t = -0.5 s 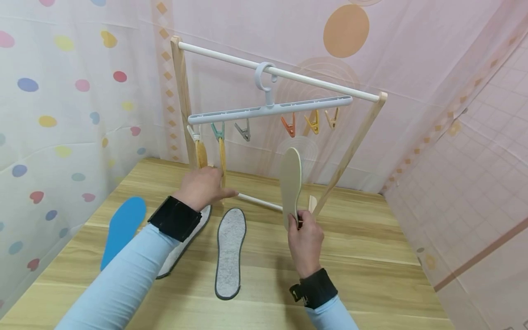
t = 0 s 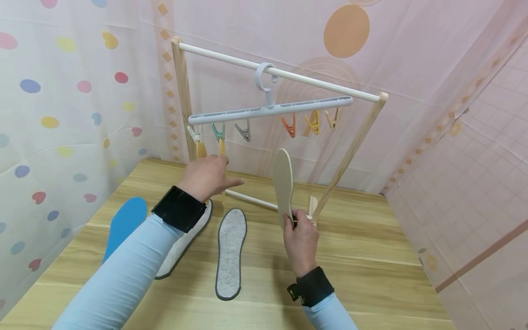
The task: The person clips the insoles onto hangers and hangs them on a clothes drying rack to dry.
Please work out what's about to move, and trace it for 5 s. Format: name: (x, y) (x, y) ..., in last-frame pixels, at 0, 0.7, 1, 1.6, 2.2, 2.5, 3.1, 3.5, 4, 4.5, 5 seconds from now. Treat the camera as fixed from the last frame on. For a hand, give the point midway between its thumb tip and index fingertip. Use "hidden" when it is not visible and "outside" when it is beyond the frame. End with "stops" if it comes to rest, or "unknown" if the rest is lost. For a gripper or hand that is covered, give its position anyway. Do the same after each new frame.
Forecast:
blue and beige insole: (284, 186) (274, 186) (272, 186) (269, 186) (268, 186) (267, 186) (267, 183) stops
left hand: (221, 177) (226, 157) (228, 156) (234, 148) (234, 144) (233, 142) (234, 138) (234, 136) stops
right hand: (274, 213) (269, 212) (267, 212) (266, 212) (265, 212) (264, 211) (264, 208) stops

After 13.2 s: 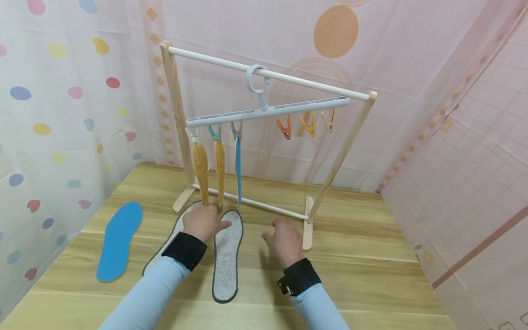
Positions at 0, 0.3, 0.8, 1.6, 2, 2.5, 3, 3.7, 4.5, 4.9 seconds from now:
gray felt insole with dark edging: (227, 256) (227, 256) (227, 256) (227, 257) (228, 257) (225, 258) (225, 257) (229, 255) (233, 240) (236, 228)
left hand: (213, 219) (212, 228) (213, 234) (215, 239) (215, 239) (218, 238) (218, 239) (223, 235) (230, 219) (233, 208)

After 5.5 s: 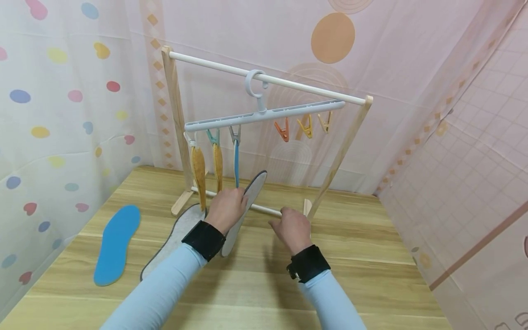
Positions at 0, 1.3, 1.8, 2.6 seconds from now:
gray felt insole with dark edging: (242, 216) (250, 184) (253, 176) (260, 172)
left hand: (233, 199) (239, 184) (241, 177) (248, 173)
right hand: (263, 218) (276, 178) (275, 158) (267, 138)

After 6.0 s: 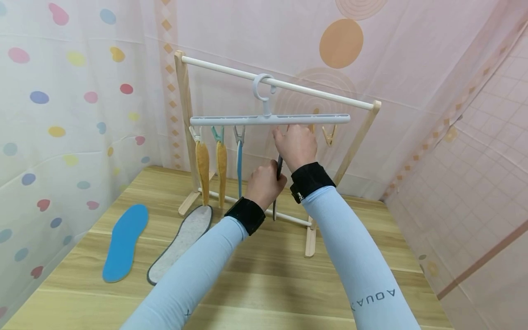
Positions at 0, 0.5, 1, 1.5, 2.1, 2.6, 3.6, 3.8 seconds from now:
left hand: (267, 176) (269, 181) (264, 185) (260, 188) (250, 202) (241, 217) (218, 237) (214, 236)
right hand: (268, 135) (267, 146) (270, 156) (270, 165) (273, 180) (274, 204) (261, 249) (260, 251)

